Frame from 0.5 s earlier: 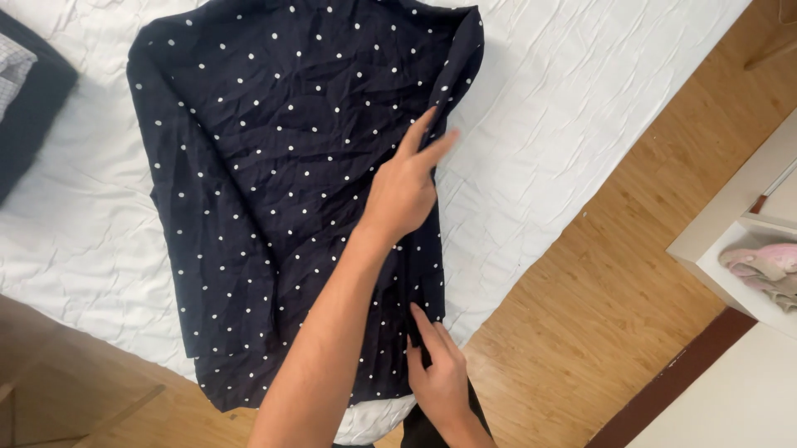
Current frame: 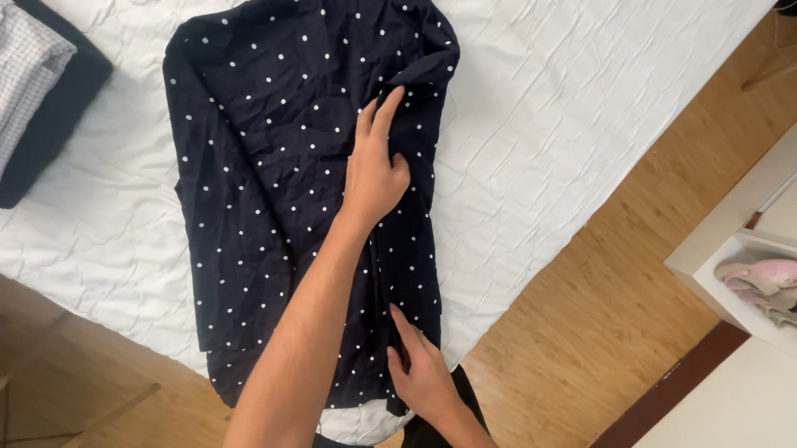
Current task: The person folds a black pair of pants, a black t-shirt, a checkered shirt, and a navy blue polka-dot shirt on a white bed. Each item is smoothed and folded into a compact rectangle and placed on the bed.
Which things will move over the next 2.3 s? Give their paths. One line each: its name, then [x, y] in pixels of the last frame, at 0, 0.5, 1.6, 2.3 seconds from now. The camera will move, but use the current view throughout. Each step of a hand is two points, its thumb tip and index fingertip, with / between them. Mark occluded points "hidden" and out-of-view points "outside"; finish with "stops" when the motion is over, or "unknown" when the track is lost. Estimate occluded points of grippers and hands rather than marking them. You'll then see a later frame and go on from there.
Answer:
left hand: [390, 159]/[396, 88] [436, 115]/[446, 77] [386, 237]/[367, 196] [246, 292]/[203, 286]
right hand: [389, 352]/[393, 304] [382, 352]/[386, 304] [377, 145]/[387, 94] [234, 238]/[197, 235]

